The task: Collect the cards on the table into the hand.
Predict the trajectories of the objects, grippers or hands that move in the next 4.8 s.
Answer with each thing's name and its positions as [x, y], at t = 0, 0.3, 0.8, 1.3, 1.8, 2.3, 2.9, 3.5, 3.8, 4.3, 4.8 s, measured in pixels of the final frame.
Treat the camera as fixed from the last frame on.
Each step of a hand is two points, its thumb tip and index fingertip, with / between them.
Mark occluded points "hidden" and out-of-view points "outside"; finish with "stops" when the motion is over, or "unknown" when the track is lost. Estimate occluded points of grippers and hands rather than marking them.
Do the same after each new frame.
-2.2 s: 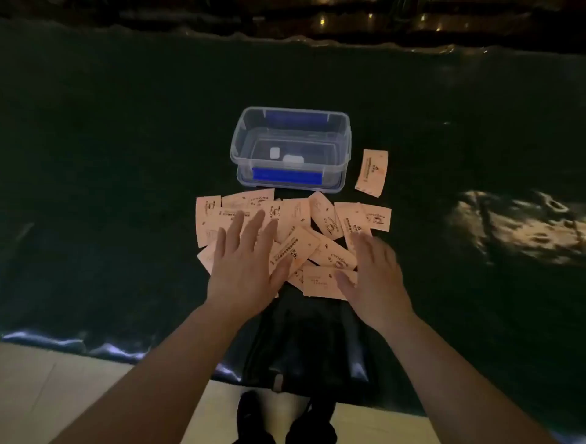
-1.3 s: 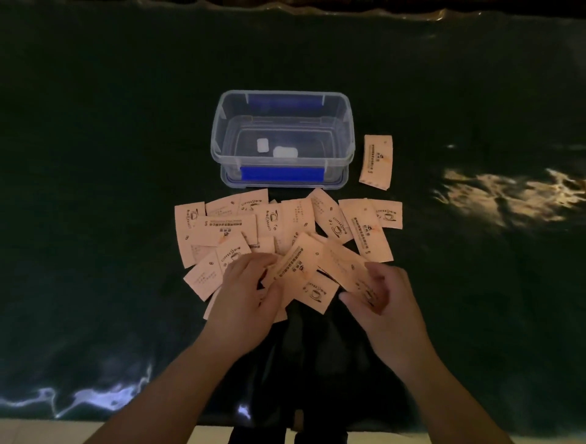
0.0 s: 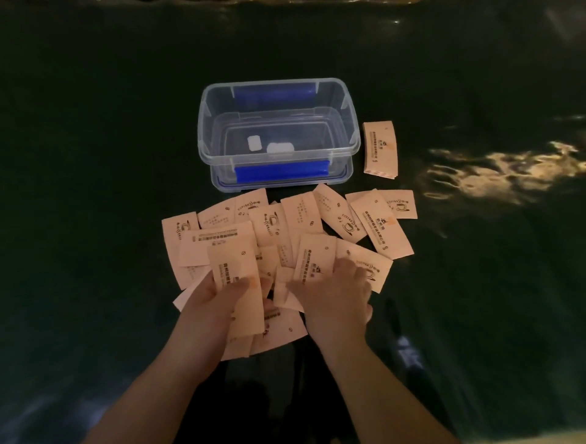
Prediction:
tan printed card: [311, 270] [328, 274] [251, 284] [274, 272] hidden hidden hidden hidden hidden hidden hidden
tan printed card: [360, 264] [360, 264] [343, 260] [370, 266] [330, 309] [296, 261] hidden hidden hidden hidden hidden
tan printed card: [382, 224] [382, 224] [382, 224] [382, 224] [382, 224] [386, 226] [271, 266] hidden hidden hidden hidden
tan printed card: [392, 203] [392, 203] [392, 203] [392, 203] [392, 203] [392, 203] [380, 206] [323, 287] [264, 289] [244, 277] hidden
tan printed card: [303, 220] [303, 220] [303, 220] [303, 220] [303, 220] [303, 220] [303, 220] [303, 220] [308, 220] [338, 258] [299, 322]
left hand: [243, 275]/[246, 259] [256, 275]/[253, 254] [257, 281]/[261, 259] [287, 268]/[283, 244] [347, 306]/[335, 276] [304, 263]/[298, 226] [275, 267]/[269, 233] [306, 271]/[307, 245] [264, 281]/[256, 251] [242, 276]/[231, 241] [298, 309]/[299, 275]
right hand: [291, 278]/[333, 262] [340, 273]/[345, 270] [345, 279]/[358, 245] [378, 278]/[367, 273] [328, 278]/[313, 259] [397, 237]/[391, 240] [398, 224]/[397, 203] [331, 260]/[320, 245] [293, 230]/[319, 214] [352, 263]/[339, 235] [289, 279]/[280, 250]

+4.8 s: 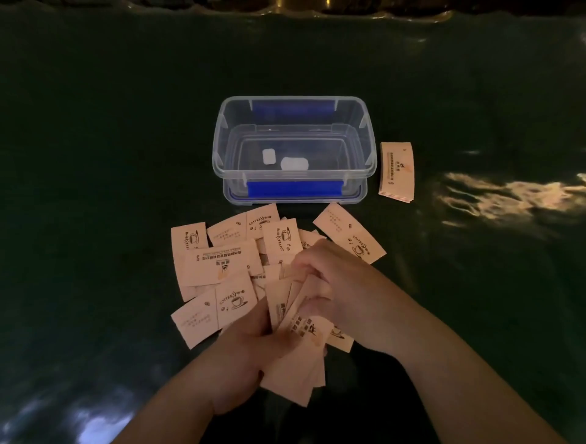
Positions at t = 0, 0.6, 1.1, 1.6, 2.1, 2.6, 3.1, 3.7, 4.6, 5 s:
tan printed card: [300, 352] [257, 299] hidden hidden hidden hidden hidden hidden hidden hidden
tan printed card: [350, 234] [375, 252] [296, 346] [246, 306] [258, 312] hidden hidden hidden hidden hidden
tan printed card: [337, 337] [337, 337] [357, 315] [371, 300] [348, 329] [261, 336] [216, 318] [237, 316] [252, 319] hidden
tan printed card: [284, 245] [284, 245] [284, 245] [284, 245] [284, 245] [284, 245] [309, 262] [332, 293] [302, 315] [229, 304]
tan printed card: [309, 240] [309, 240] [309, 240] [309, 240] [309, 240] [309, 240] [309, 240] [309, 240] [309, 240] [287, 248]
left hand: [300, 337]/[304, 299] [254, 305]/[249, 266] [304, 331]/[297, 296] [244, 296]/[228, 261] [255, 304]/[244, 267] [267, 327]/[255, 290] [216, 310]/[202, 271] [239, 307]/[222, 266] [253, 313]/[238, 273] [234, 300]/[211, 263]
right hand: [294, 305]/[286, 274] [387, 273]/[395, 248] [306, 294]/[305, 288] [380, 307]/[377, 287] [346, 310]/[346, 304] [295, 306]/[275, 290] [323, 263]/[326, 251] [359, 286]/[356, 278] [320, 310]/[298, 315] [290, 264]/[308, 228]

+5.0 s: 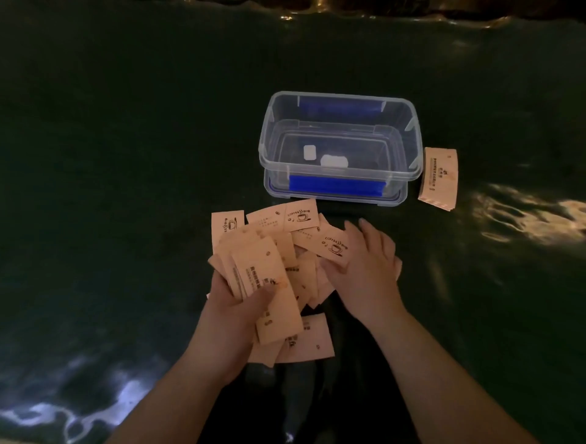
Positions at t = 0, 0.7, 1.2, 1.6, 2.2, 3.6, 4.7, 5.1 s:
tan printed card: [322, 243] [361, 297] [278, 326] [258, 313] [285, 315] [315, 307] hidden hidden
tan printed card: hidden [338, 258] [320, 263] [364, 269] [362, 272] [367, 324] [273, 302] hidden
tan printed card: hidden hidden hidden [341, 277] [338, 283] [406, 308] [368, 314] [259, 300]
left hand: [269, 286]/[250, 249] [276, 284]/[259, 245] [281, 319]/[272, 286] [261, 311]/[248, 273] [285, 308]/[269, 273] [314, 310]/[307, 278] [280, 304]/[269, 262] [263, 313]/[258, 281]
right hand: [323, 259]/[344, 226] [391, 273]/[387, 262] [311, 263]/[311, 233] [355, 301]/[384, 255] [358, 296]/[390, 249] [381, 322]/[392, 320] [379, 298]/[369, 302] [311, 273]/[307, 236]

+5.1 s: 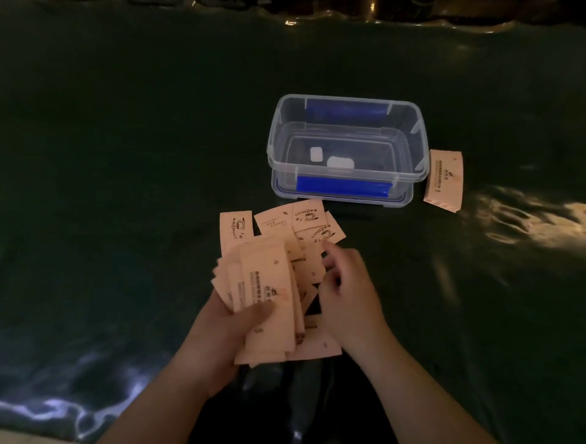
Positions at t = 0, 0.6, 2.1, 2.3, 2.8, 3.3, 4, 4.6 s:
tan printed card: [268, 298] [238, 291] hidden hidden hidden hidden hidden hidden
tan printed card: hidden [342, 240] [219, 282] [220, 285] hidden hidden hidden hidden
tan printed card: [269, 251] [269, 251] [305, 242] [300, 314] [227, 302] [173, 287] [238, 282] hidden
tan printed card: [236, 233] [236, 233] [236, 233] [236, 233] [236, 233] [236, 244] [365, 289] [230, 291]
left hand: [273, 311]/[267, 279] [242, 300]/[241, 268] [208, 301]/[208, 267] [219, 311]/[208, 264] [219, 300]/[227, 272] [167, 297]/[157, 273] [237, 289]/[224, 261] [221, 307]/[213, 274]
right hand: [319, 272]/[315, 236] [358, 247]/[361, 241] [318, 263]/[316, 228] [312, 294]/[307, 248] [232, 267]/[229, 246] [231, 255]/[252, 238] [381, 255]/[339, 258] [254, 267]/[260, 262]

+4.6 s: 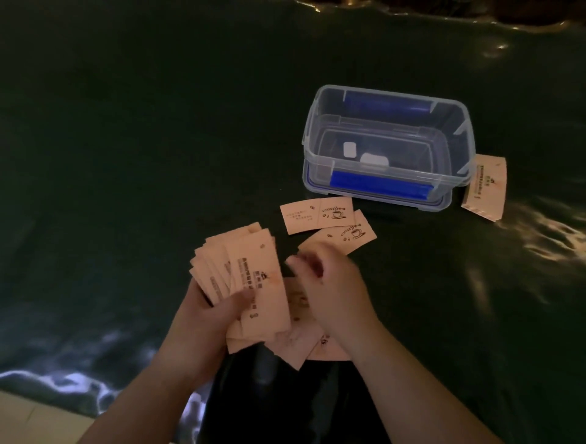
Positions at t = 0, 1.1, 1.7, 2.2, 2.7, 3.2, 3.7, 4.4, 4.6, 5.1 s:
tan printed card: [259, 284] [278, 273] [310, 275] hidden hidden hidden hidden hidden hidden hidden
tan printed card: [317, 214] [392, 257] [339, 275] [266, 269] [266, 270] hidden hidden hidden hidden hidden
tan printed card: [339, 238] [339, 238] [339, 238] [334, 241] [364, 240] [312, 281] [235, 236] hidden hidden hidden
tan printed card: [297, 297] [297, 297] [297, 297] [297, 297] [297, 297] [286, 298] [278, 299] [325, 306] [316, 308] [258, 258]
tan printed card: [299, 336] [299, 336] [299, 336] [299, 336] [299, 336] [299, 336] [299, 336] [299, 336] [299, 336] [316, 296]
tan printed card: [328, 346] [328, 346] [328, 346] [328, 346] [328, 346] [328, 346] [328, 346] [328, 346] [328, 346] [316, 319]
left hand: [251, 299]/[242, 264] [268, 287]/[251, 254] [308, 292]/[288, 257] [258, 288]/[240, 254] [257, 288]/[238, 257] [296, 300]/[288, 265] [232, 247]/[222, 221] [303, 300]/[304, 274] [306, 301]/[303, 274] [244, 256]/[242, 234]
right hand: [285, 261]/[291, 257] [430, 213]/[436, 201] [344, 305]/[363, 265] [338, 252]/[337, 213] [374, 242]/[371, 217] [322, 279]/[319, 281] [289, 317]/[284, 264] [334, 290]/[341, 298] [321, 280]/[311, 276] [326, 297]/[316, 280]

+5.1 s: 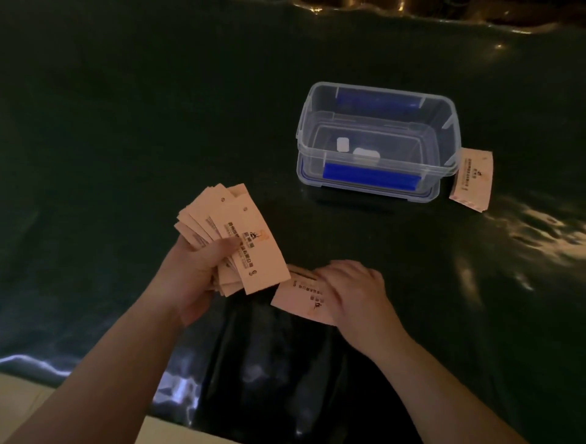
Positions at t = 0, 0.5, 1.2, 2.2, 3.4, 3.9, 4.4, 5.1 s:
tan printed card: [251, 243] [277, 257] hidden hidden hidden hidden hidden hidden
tan printed card: [307, 279] [356, 270] [304, 265] [338, 257] hidden hidden hidden hidden
tan printed card: [307, 300] [326, 309] [326, 309] [384, 305] [355, 237] [358, 240] [369, 251] hidden
small stack of tan cards: [472, 179] [472, 179] [472, 179] [472, 179] [472, 173] [482, 171] [416, 240] [371, 256]
left hand: [238, 242]/[237, 223] [262, 257]/[258, 231] [296, 263]/[291, 241] [326, 267]/[305, 222] [354, 236]/[336, 209] [356, 239]/[339, 211] [383, 252]/[363, 223] [380, 263]/[362, 228]
right hand: [317, 281]/[307, 266] [354, 304]/[357, 251] [303, 224]/[289, 191] [381, 281]/[367, 250] [460, 175]/[483, 178] [483, 172]/[493, 169] [420, 242]/[421, 221] [382, 259]/[387, 228]

